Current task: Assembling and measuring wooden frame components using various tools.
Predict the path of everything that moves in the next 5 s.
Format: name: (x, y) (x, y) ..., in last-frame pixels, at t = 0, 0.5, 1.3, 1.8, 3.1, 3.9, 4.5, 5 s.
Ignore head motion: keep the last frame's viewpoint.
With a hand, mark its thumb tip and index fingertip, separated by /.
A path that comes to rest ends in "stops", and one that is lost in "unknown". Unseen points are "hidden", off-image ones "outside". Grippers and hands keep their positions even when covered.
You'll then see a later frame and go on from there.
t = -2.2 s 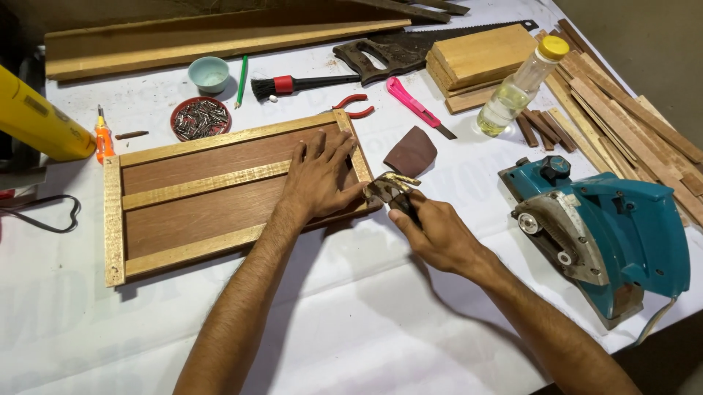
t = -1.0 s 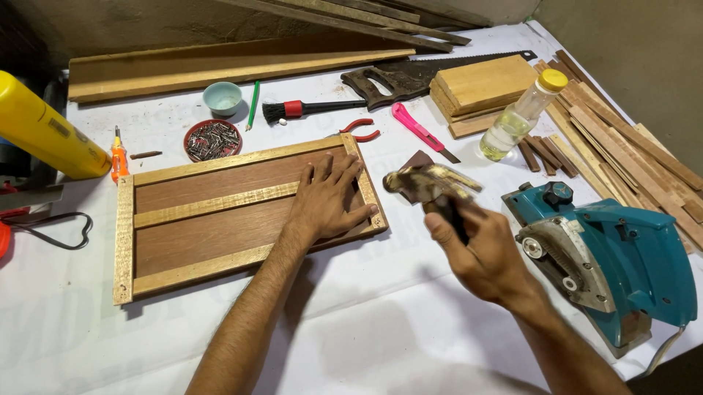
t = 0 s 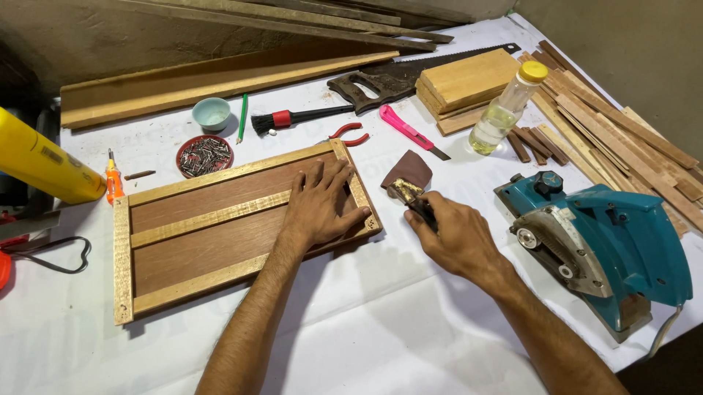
claw hammer: (416, 202) (429, 223) (435, 235) stops
dark red sandpaper piece: (408, 170) (408, 170) (408, 170) (408, 170) (408, 170) (408, 170) (407, 166) (405, 149)
left hand: (366, 213)/(348, 167) (366, 214)/(347, 170) (323, 219)/(318, 202) (133, 240)/(122, 231) (86, 242)/(83, 232) (156, 191)/(142, 180) (396, 173)/(388, 160) (406, 135)/(389, 115)
right hand: (409, 218)/(418, 213) (432, 241)/(446, 222) (342, 184)/(348, 175) (202, 193)/(207, 180) (130, 227)/(131, 213) (292, 164)/(292, 160) (416, 166)/(428, 150) (419, 139)/(421, 133)

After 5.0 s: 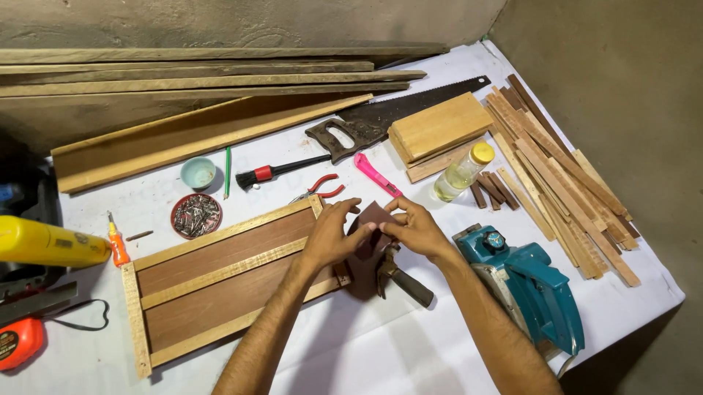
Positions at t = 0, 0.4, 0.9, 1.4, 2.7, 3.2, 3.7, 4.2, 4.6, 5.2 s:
dark red sandpaper piece: (372, 227) (319, 239) (179, 283) (112, 289) (130, 278) (139, 317) (129, 278) (138, 323) (123, 283) (136, 322)
left hand: (371, 227)/(359, 202) (298, 237)/(293, 230) (126, 309)/(132, 278) (64, 317)/(70, 300) (97, 302)/(103, 277) (90, 353)/(104, 318) (93, 305)/(103, 278) (92, 358)/(96, 327) (88, 317)/(100, 282) (83, 364)/(103, 326)
right hand: (383, 226)/(384, 219) (327, 235)/(324, 222) (200, 281)/(175, 287) (102, 302)/(93, 295) (138, 303)/(108, 283) (148, 327)/(110, 316) (138, 293)/(103, 279) (154, 333)/(114, 323) (121, 300)/(84, 282) (146, 333)/(109, 323)

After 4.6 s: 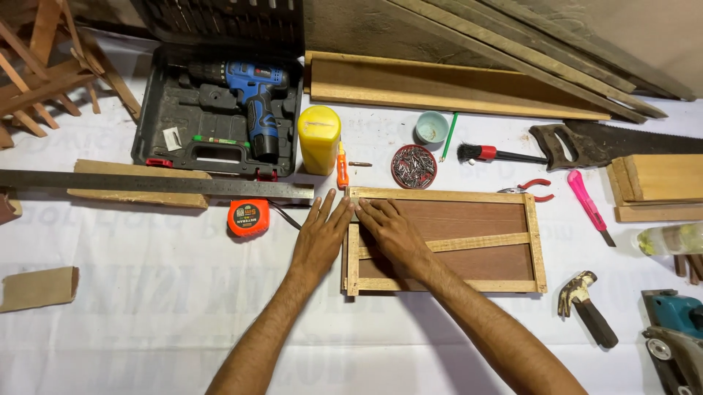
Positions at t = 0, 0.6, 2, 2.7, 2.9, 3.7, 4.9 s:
dark red sandpaper piece: (354, 211) (356, 252) (394, 239) (562, 237) (589, 234) (578, 199) (571, 208)
pink utility knife: (589, 205) (589, 205) (589, 205) (589, 205) (589, 205) (598, 192) (592, 208)
left hand: (326, 230)/(351, 204) (324, 273)/(353, 247) (386, 233)/(378, 229) (565, 228)/(556, 224) (596, 233)/(593, 217) (561, 217)/(574, 200) (533, 239)/(540, 211)
right hand: (374, 231)/(357, 202) (381, 269)/(361, 247) (410, 235)/(401, 223) (586, 235)/(575, 236) (605, 228)/(595, 230) (614, 206)/(631, 197) (559, 227)/(565, 212)

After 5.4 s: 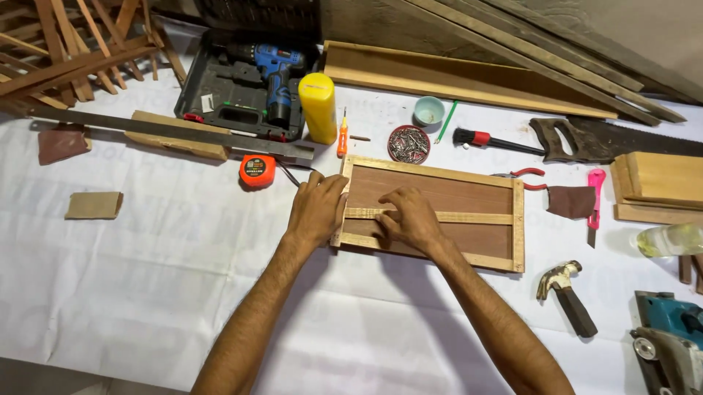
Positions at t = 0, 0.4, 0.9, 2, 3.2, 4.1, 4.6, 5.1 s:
long pale wooden strip: (433, 216) (426, 211) (430, 206) (427, 202) (427, 215) (427, 206) stops
left hand: (345, 197)/(345, 180) (321, 192)/(323, 184) (330, 192)/(330, 184) (337, 190)/(330, 193) (338, 201)/(328, 196) (392, 138)/(390, 133) (388, 140)/(389, 135) (383, 148)/(386, 140)
right hand: (379, 216)/(383, 203) (363, 214)/(367, 202) (365, 200)/(370, 188) (364, 198)/(367, 189) (370, 209)/(374, 191) (413, 155)/(418, 149) (416, 157)/(420, 156) (420, 150)/(424, 151)

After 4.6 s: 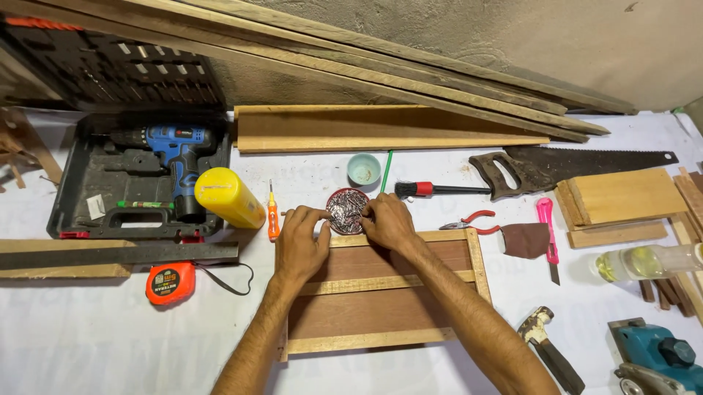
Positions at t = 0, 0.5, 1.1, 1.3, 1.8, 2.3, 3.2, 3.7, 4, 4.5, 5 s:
claw hammer: (548, 349) (548, 349) (548, 349) (548, 349) (548, 349) (548, 349) (592, 321) (434, 357) (357, 345) (301, 284) (310, 276)
small metal nail: hidden hidden hidden (361, 210) (440, 244) (589, 317) (549, 302) (337, 325) (239, 320) (249, 300) (259, 295)
left hand: (327, 224)/(328, 216) (324, 232)/(326, 223) (328, 225)/(331, 217) (335, 225)/(337, 215) (442, 256)/(440, 243) (585, 317)/(586, 311) (545, 313)/(543, 304) (337, 336)/(335, 324) (237, 327)/(236, 318) (245, 306)/(248, 298) (256, 300)/(257, 294)
right hand: (365, 222)/(369, 219) (367, 214)/(372, 213) (362, 213)/(368, 208) (366, 210)/(368, 206) (444, 242)/(437, 242) (583, 329)/(578, 312) (573, 336)/(572, 333) (422, 369)/(422, 366) (338, 362)/(351, 364) (297, 304)/(306, 292) (300, 305)/(307, 287)

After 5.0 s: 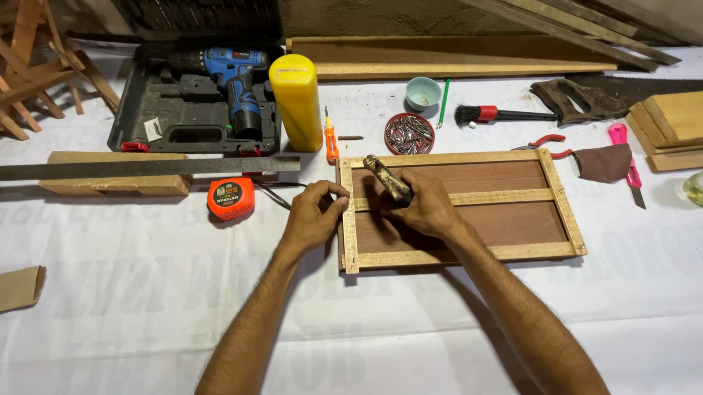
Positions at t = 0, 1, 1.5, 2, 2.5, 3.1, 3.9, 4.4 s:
claw hammer: (393, 184) (392, 181) (397, 185) (379, 199) (402, 166) (398, 171) (399, 169) (390, 187)
left hand: (346, 201)/(345, 198) (349, 202)/(347, 198) (349, 203)/(347, 200) (341, 205)/(344, 203) (350, 216)/(331, 188) (350, 215)/(330, 191) stops
right hand: (384, 211)/(391, 194) (383, 212)/(391, 189) (395, 198)/(402, 203) (377, 216)/(383, 216) (397, 186)/(401, 193) (393, 189)/(397, 199) (389, 186)/(386, 180) (383, 199)/(394, 205)

